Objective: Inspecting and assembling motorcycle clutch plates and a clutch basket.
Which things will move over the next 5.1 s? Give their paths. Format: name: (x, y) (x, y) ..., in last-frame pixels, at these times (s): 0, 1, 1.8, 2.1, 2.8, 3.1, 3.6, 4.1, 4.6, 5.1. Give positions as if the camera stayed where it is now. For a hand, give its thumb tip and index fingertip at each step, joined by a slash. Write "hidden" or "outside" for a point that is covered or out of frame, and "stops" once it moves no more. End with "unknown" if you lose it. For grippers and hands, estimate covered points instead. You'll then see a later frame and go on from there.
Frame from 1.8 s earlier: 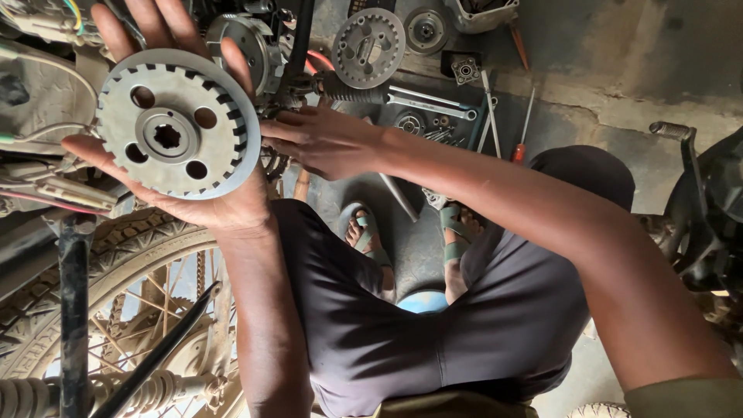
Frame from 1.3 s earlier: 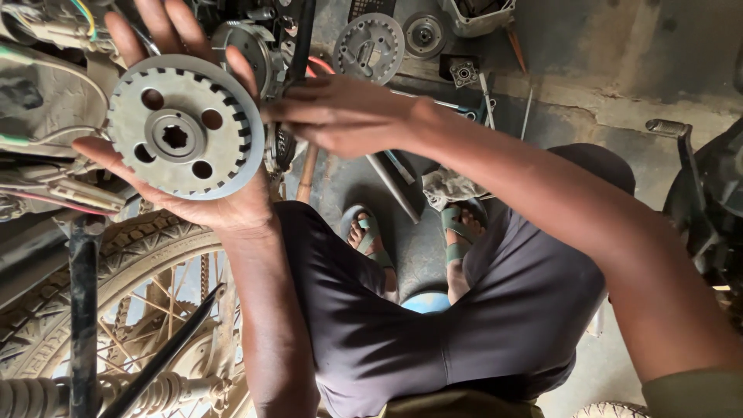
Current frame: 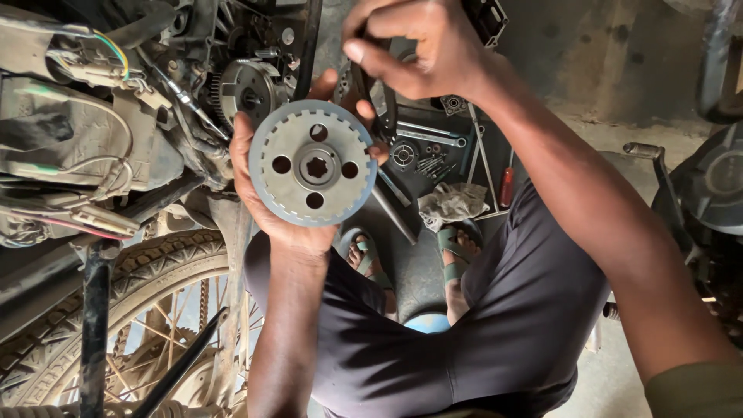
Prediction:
silver splined clutch hub: (315, 165) (290, 160) (286, 168) (286, 159) (303, 148) (300, 145) (292, 152) (270, 156) (319, 165) (350, 159)
stack of dark friction plates: (371, 81) (324, 79) (302, 69) (293, 80) hidden hidden hidden hidden (313, 85) (327, 87)
dark friction plate ring: hidden hidden (339, 75) (325, 75) (287, 160) (283, 160) (277, 164) (268, 165) (314, 169) (340, 164)
left hand: (231, 121)/(306, 99) (202, 133)/(282, 67) (189, 143)/(273, 66) (188, 141)/(275, 70) (203, 148)/(258, 102) (199, 148)/(257, 98) (186, 158)/(245, 93) (156, 171)/(253, 75) (193, 155)/(315, 79) (247, 140)/(313, 117)
right hand: (361, 41)/(375, 54) (374, 140)/(314, 22) (380, 133)/(318, 1) (371, 150)/(297, 7) (351, 202)/(263, 114) (350, 201)/(263, 89) (348, 210)/(263, 78) (328, 135)/(285, 31) (375, 131)/(345, 96) (358, 164)/(333, 132)

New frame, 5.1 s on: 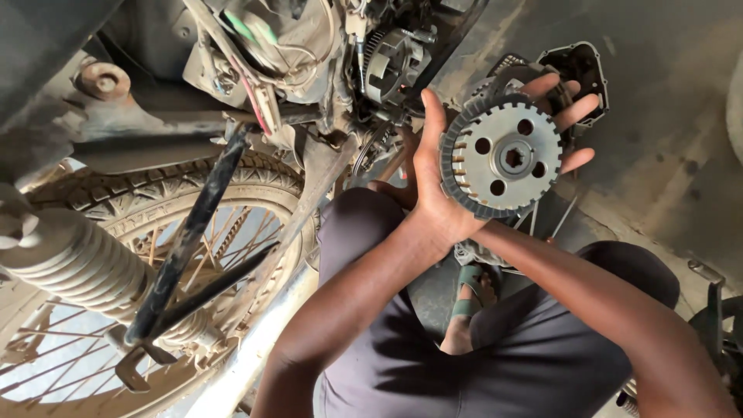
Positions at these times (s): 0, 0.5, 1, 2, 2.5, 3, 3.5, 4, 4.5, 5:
silver splined clutch hub: (512, 157) (514, 162) (509, 159) (453, 112) (458, 113) (493, 131) (491, 133) (491, 130) (496, 132) (499, 136)
stack of dark friction plates: (536, 88) (530, 90) (522, 87) (497, 48) hidden hidden hidden hidden hidden hidden
dark friction plate ring: (499, 157) (499, 161) (493, 158) (448, 117) (453, 120) (481, 136) (480, 138) (479, 139) (484, 141) (487, 145)
toothed steel clutch plate: hidden hidden hidden hidden (618, 58) (536, 128) (497, 141) (494, 136) (501, 137) (506, 141)
left hand: (422, 96)/(508, 107) (413, 111)/(479, 105) (406, 93)/(546, 91) (357, 66)/(491, 29) (370, 67)/(490, 36) (408, 81)/(494, 76) (407, 90)/(482, 90) (409, 85)/(481, 87) (415, 81)/(493, 82) (421, 79)/(496, 88)
right hand: (460, 166)/(447, 129) (485, 251)/(474, 211) (456, 235)/(451, 196) (480, 182)/(484, 112) (600, 137)/(694, 21) (542, 204)/(608, 73) (511, 205)/(537, 88) (508, 206)/(518, 89) (503, 211)/(525, 84) (512, 216)/(535, 75)

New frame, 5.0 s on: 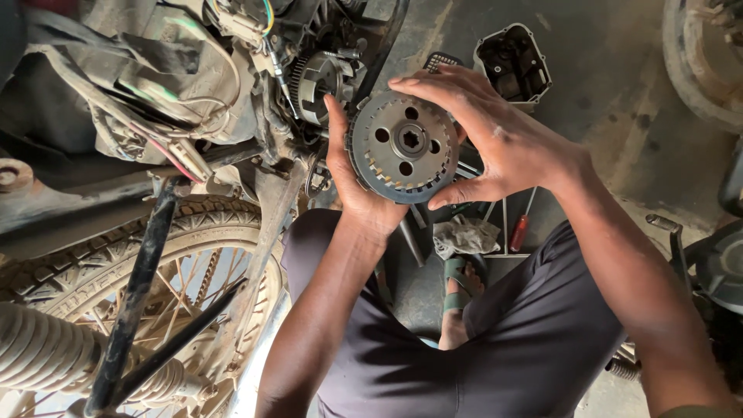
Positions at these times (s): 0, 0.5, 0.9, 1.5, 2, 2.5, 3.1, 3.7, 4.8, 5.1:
silver splined clutch hub: (409, 140) (413, 145) (416, 146) (413, 147) (413, 143) (389, 151) (414, 144) (438, 156) (423, 155) (411, 157)
stack of dark friction plates: hidden hidden hidden hidden hidden (416, 80) (435, 95) (453, 109) (439, 105) (428, 102)
dark friction plate ring: (399, 151) (404, 154) (407, 155) (404, 154) (403, 149) (384, 152) (405, 148) (427, 158) (412, 158) (402, 159)
toothed steel clutch plate: (404, 147) (411, 150) (414, 150) (406, 150) (404, 147) (384, 151) (406, 146) (428, 158) (413, 157) (402, 158)
left hand: (322, 105)/(393, 98) (328, 102)/(399, 97) (332, 101)/(402, 99) (328, 102)/(397, 98) (320, 103)/(411, 89) (283, 105)/(416, 61) (310, 104)/(429, 72) (351, 113)/(431, 117) (333, 113)/(427, 104) (313, 109)/(429, 85)
right hand: (433, 214)/(408, 85) (443, 212)/(422, 79) (449, 213)/(428, 75) (442, 209)/(418, 81) (447, 195)/(441, 60) (493, 41)/(479, 39) (401, 118)/(392, 101) (331, 154)/(316, 141) (349, 149)/(372, 110) (323, 129)/(376, 83)

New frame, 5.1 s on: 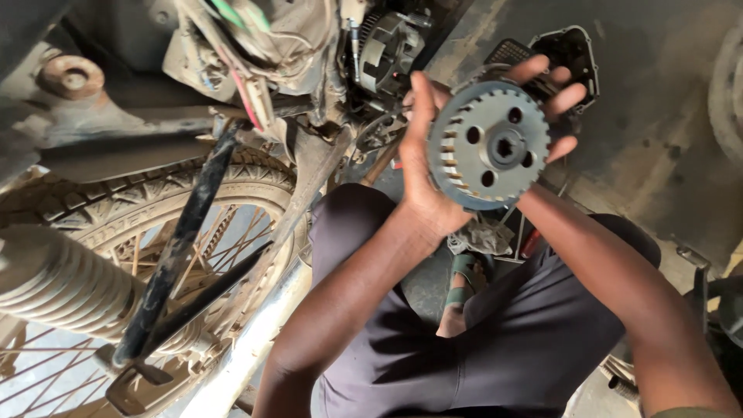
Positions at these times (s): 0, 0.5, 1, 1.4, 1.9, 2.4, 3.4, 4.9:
silver splined clutch hub: (499, 146) (474, 142) (460, 127) (469, 131) (464, 124) stops
stack of dark friction plates: (537, 91) (530, 80) (518, 66) (524, 73) (515, 75) (512, 73) (513, 75) hidden
dark friction plate ring: (488, 146) (468, 142) (458, 129) (465, 132) (461, 128) stops
toothed steel clutch plate: (489, 145) (468, 141) (459, 128) (465, 131) (461, 127) stops
stack of steel clutch plates: (383, 131) (447, 173) (500, 208) (551, 125) (547, 87) (496, 97) (514, 101) hidden
left hand: (406, 71)/(540, 72) (380, 75)/(517, 57) (374, 65)/(506, 45) (388, 63)/(512, 50) (389, 62)/(506, 50) (389, 64)/(501, 51) (392, 66)/(500, 53) (386, 70)/(488, 55)
right hand: (396, 97)/(464, 59) (417, 89)/(499, 63) (478, 200)/(476, 195) (556, 106)/(548, 94) (592, 59)/(592, 55) (540, 74)/(539, 67) (526, 91)/(531, 83) (534, 127)/(552, 107)

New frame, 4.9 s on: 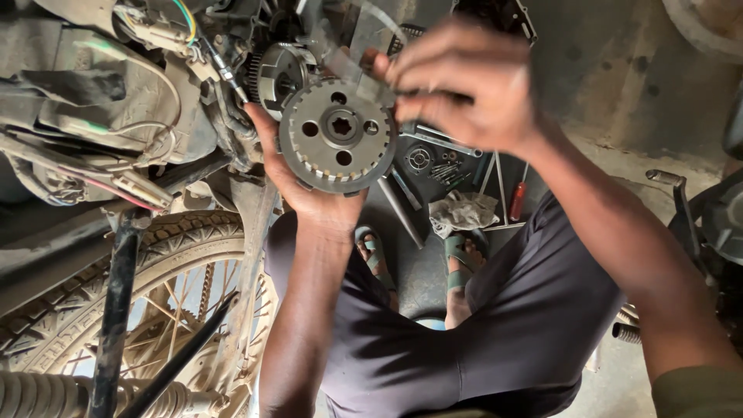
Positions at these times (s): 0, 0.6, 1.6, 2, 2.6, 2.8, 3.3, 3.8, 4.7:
silver splined clutch hub: (340, 128) (333, 126) (344, 128) (357, 127) (360, 130) (337, 130) (329, 125) (323, 123) (317, 122)
dark friction plate ring: (354, 49) (328, 134) (338, 134) (351, 133) (355, 134) (332, 133) (327, 131) (321, 129) (316, 127)
left hand: (242, 109)/(333, 58) (237, 109)/(333, 59) (242, 114)/(339, 64) (260, 109)/(345, 76) (257, 117)/(355, 82) (229, 111)/(337, 54) (230, 108)/(331, 56) (225, 108)/(322, 55) (220, 108)/(313, 54)
right hand: (396, 110)/(401, 86) (381, 181)/(380, 158) (370, 201)/(345, 216) (382, 193)/(353, 213) (385, 220)/(362, 207) (440, 43)/(448, 37) (428, 77)/(439, 78) (429, 83)/(439, 73) (453, 17)/(455, 24)

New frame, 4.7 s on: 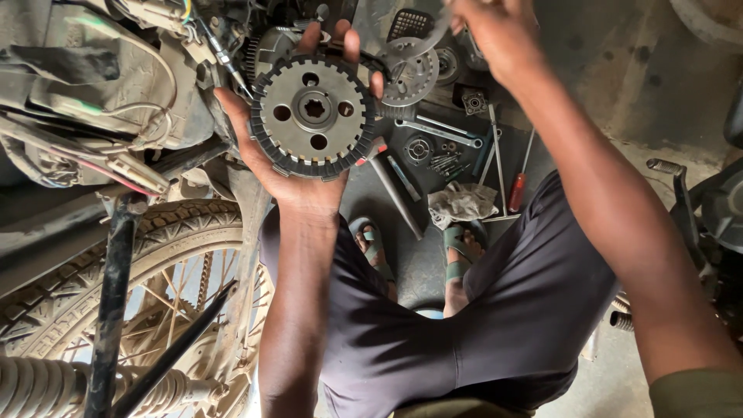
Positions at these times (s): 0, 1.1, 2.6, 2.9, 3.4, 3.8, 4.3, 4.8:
silver splined clutch hub: (313, 110) (386, 136) (356, 132) (379, 152) (387, 157) (359, 144) (329, 139) (335, 138)
stack of dark friction plates: (334, 52) hidden hidden (396, 94) (406, 102) (389, 85) (357, 77) (360, 75)
dark friction plate ring: (312, 116) (375, 138) (345, 133) (368, 153) (376, 158) (352, 150) (327, 146) (333, 144)
toothed steel clutch plate: (402, 26) (449, 67) (456, 50) (453, 67) (458, 70) (423, 48) (379, 30) (383, 21)
left hand: (212, 96)/(308, 39) (289, 76)/(401, 74) (249, 77)/(365, 63) (280, 80)/(365, 84) (290, 84)/(415, 71) (252, 100)/(368, 66) (222, 112)/(334, 44) (225, 115)/(333, 44)
right hand: (454, 2)/(456, 9) (432, 24)/(445, 20) (468, 7)/(467, 19) (451, 14)/(464, 26) (447, 16)/(448, 25) (450, 7)/(448, 13) (420, 39)/(414, 47) (378, 92)/(381, 90)

